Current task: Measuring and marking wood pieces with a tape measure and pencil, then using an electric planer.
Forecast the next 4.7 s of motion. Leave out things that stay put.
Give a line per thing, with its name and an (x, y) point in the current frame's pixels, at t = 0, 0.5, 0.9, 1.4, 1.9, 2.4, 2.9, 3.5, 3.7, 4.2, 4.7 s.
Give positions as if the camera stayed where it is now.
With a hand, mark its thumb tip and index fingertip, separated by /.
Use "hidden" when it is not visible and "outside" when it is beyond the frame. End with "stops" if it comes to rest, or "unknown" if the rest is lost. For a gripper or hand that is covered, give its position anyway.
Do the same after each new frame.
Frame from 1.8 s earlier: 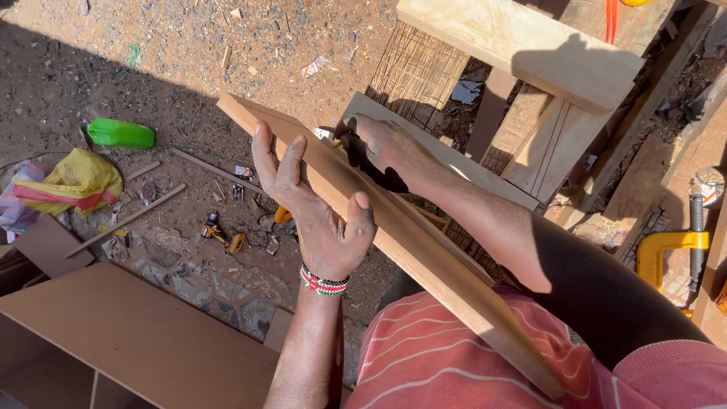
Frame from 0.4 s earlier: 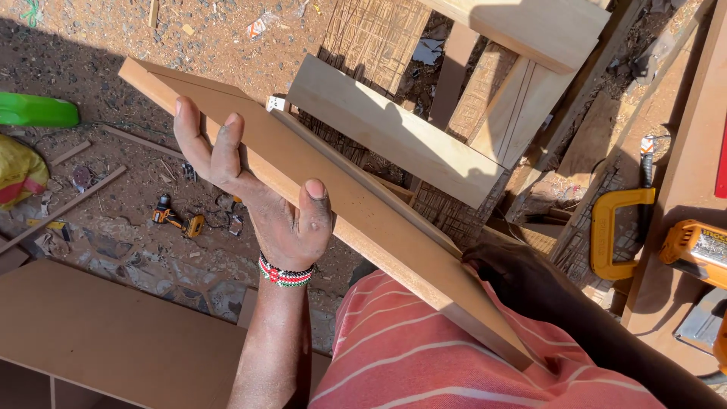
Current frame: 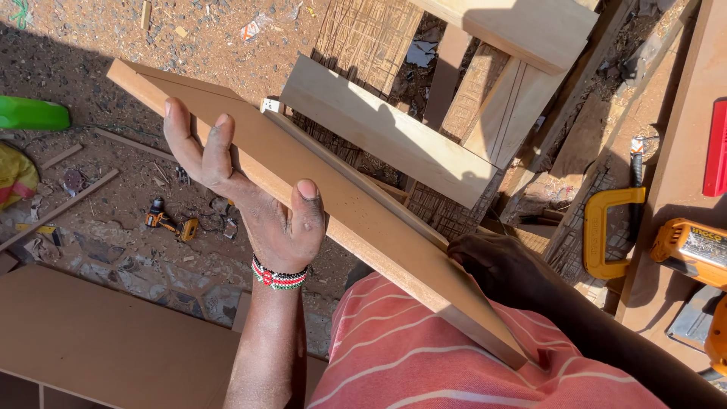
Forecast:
brown MDF board: (329, 207) (336, 223) (339, 234) (298, 207) (481, 172) outside outside outside (719, 194) (608, 182) (460, 185)
yellow pencil: hidden hidden hidden (415, 228) hidden hidden hidden hidden hidden hidden (572, 250)
pale wood block: (358, 180) (363, 240) (342, 302) outside (336, 248) (353, 209) outside (398, 72) stops
pale wood block: (389, 131) (389, 131) (389, 131) (389, 131) (389, 131) (389, 131) (389, 131) (379, 168) (368, 173) (343, 227) (337, 243)
left hand: (304, 182)/(229, 119) (302, 193)/(224, 126) (304, 184)/(228, 123) (242, 218)/(166, 147) (372, 186)/(298, 186) (346, 169)/(324, 184) outside (383, 165)/(405, 123) (380, 153)/(404, 126) (380, 212)/(383, 199) (372, 226)/(377, 199)
right hand: (460, 257)/(451, 256) (304, 140)/(304, 136) (277, 78)/(257, 81) (412, 290)/(425, 259) (560, 305)/(584, 258) outside outside outside (680, 355)/outside (622, 329)/(639, 311) (540, 313)/(562, 273)

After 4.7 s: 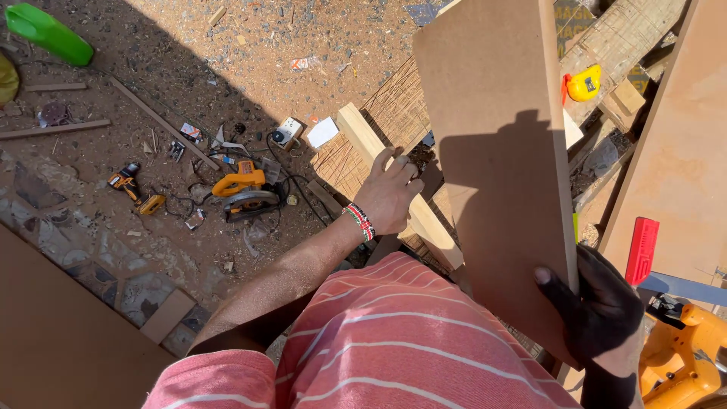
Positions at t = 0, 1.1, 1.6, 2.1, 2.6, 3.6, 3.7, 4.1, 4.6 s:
brown MDF board: (505, 170) (413, 169) (410, 171) (408, 170) (410, 167) (406, 162) (406, 162) (392, 132) (398, 123)
yellow pencil: (575, 227) (485, 193) (484, 195) (484, 195) (486, 194) (485, 195) (485, 195) (489, 196) (487, 189)
pale wood block: (400, 187) (387, 193) (388, 195) (388, 196) (389, 193) (385, 187) (388, 191) (388, 191) hidden
left hand: (399, 210)/(414, 188) (389, 185)/(361, 151) (391, 185)/(362, 151) (392, 188)/(361, 151) (391, 187)/(362, 153) (391, 188)/(351, 149) (384, 177)/(339, 139) (487, 189)/(489, 147) (473, 172)/(463, 179)
right hand: (543, 273)/(561, 249) (469, 239)/(474, 210) (469, 241)/(472, 213) (471, 241)/(472, 214) (472, 240)/(475, 210) (472, 239)/(476, 212) (473, 241)/(481, 211) (474, 238)/(473, 205) (480, 237)/(495, 238)

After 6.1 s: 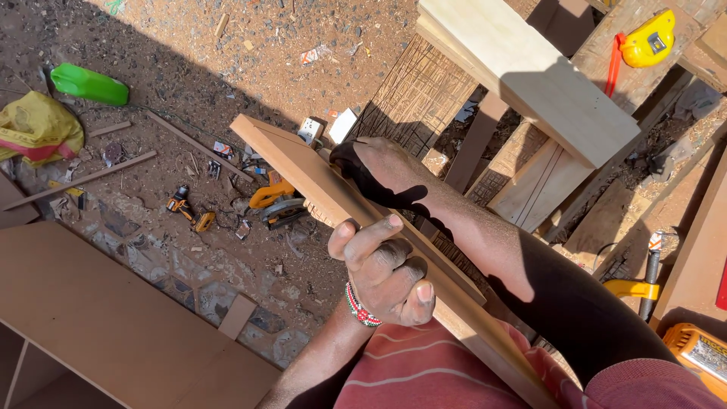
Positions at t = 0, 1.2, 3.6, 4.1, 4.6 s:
brown MDF board: (392, 250) (384, 246) outside outside outside
pale wood block: (415, 236) (401, 215) (393, 224) (378, 226) (398, 212)
left hand: (430, 290)/(414, 281) (433, 292)/(418, 276) (410, 228)/(348, 208) (406, 225)/(344, 212) (423, 198)/(373, 173)
right hand: (345, 190)/(349, 179) (477, 297)/(482, 306) outside outside outside

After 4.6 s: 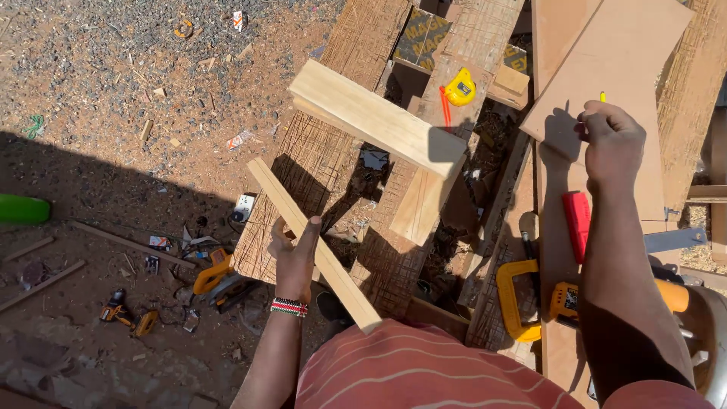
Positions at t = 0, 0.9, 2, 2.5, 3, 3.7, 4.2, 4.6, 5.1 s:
yellow pencil: (602, 100) (259, 306) (275, 309) (279, 317) (280, 318) (282, 319) (272, 332) (271, 371) (268, 351)
pale wood block: (315, 244) (214, 347) (248, 312) (243, 313) (243, 313) (239, 319) (220, 321) (217, 303) (224, 300)
left hand: (315, 221)/(283, 216) (154, 296)/(236, 307) (210, 251)/(244, 281) (199, 247)/(244, 277) (206, 249)/(243, 278) (206, 260)/(243, 279) (177, 249)/(226, 282) (168, 228)/(223, 256) (176, 224)/(234, 258)
right hand: (583, 128)/(579, 126) (251, 374)/(265, 324) (251, 319)/(260, 304) (248, 317)/(269, 301) (245, 313)/(259, 308) (249, 314)/(265, 303) (238, 328)/(248, 319) (242, 367)/(242, 359) (242, 347)/(243, 337)

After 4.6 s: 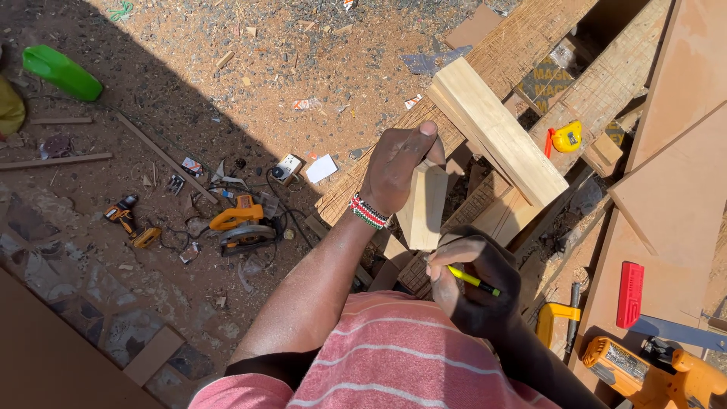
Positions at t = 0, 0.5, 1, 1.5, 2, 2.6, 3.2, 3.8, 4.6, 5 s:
yellow pencil: (468, 278) (476, 260) (499, 225) (494, 230) (461, 292) (476, 243) (491, 192) (482, 212) (473, 206) (472, 209)
pale wood block: (423, 207) (428, 207) (429, 232) (425, 226) (420, 203) (400, 244) (406, 154) (408, 181) stops
left hand: (428, 124)/(444, 169) (435, 124)/(448, 176) (439, 159)/(431, 198) (441, 151)/(440, 196) (433, 122)/(437, 179) (410, 168)/(400, 169) (460, 174)/(416, 86) (438, 214)/(413, 128) (443, 206)/(412, 122) (441, 216)/(411, 126)
right hand: (434, 268)/(437, 261) (446, 250)/(448, 242) (467, 207)/(475, 204) (459, 213)/(467, 214) (439, 281)/(432, 283) (429, 212)/(415, 216) (455, 208)/(469, 161) (440, 218)/(439, 207) (430, 211)/(443, 198) (430, 216)/(443, 201)

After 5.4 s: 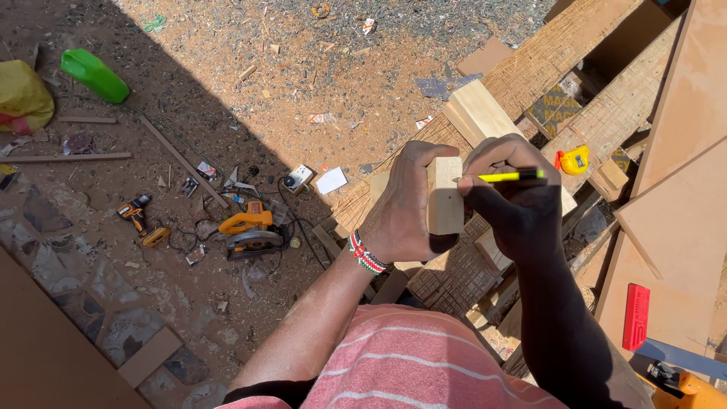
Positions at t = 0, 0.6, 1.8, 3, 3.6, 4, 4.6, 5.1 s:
yellow pencil: (500, 177) (502, 164) (500, 224) (517, 190) (567, 250) (553, 181) (642, 235) hidden
pale wood block: (500, 131) (500, 131) (500, 131) (500, 131) (500, 131) (512, 134) (630, 162) (598, 194)
pale wood block: (445, 195) (446, 206) (439, 186) (458, 213) (420, 159) (435, 180) (485, 160) (482, 170)
left hand: (461, 227)/(453, 146) (465, 238)/(455, 159) (471, 225)/(443, 141) (479, 241)/(464, 163) (433, 196)/(402, 135) (458, 161)/(436, 167) (483, 147)/(469, 157) (480, 174)/(448, 171)
right hand: (461, 176)/(472, 172) (465, 163)/(476, 161) (464, 225)/(474, 219) (470, 189)/(481, 185) (536, 242)/(539, 239) (524, 191)/(564, 164) (592, 221)/(627, 212) (561, 254)/(573, 235)

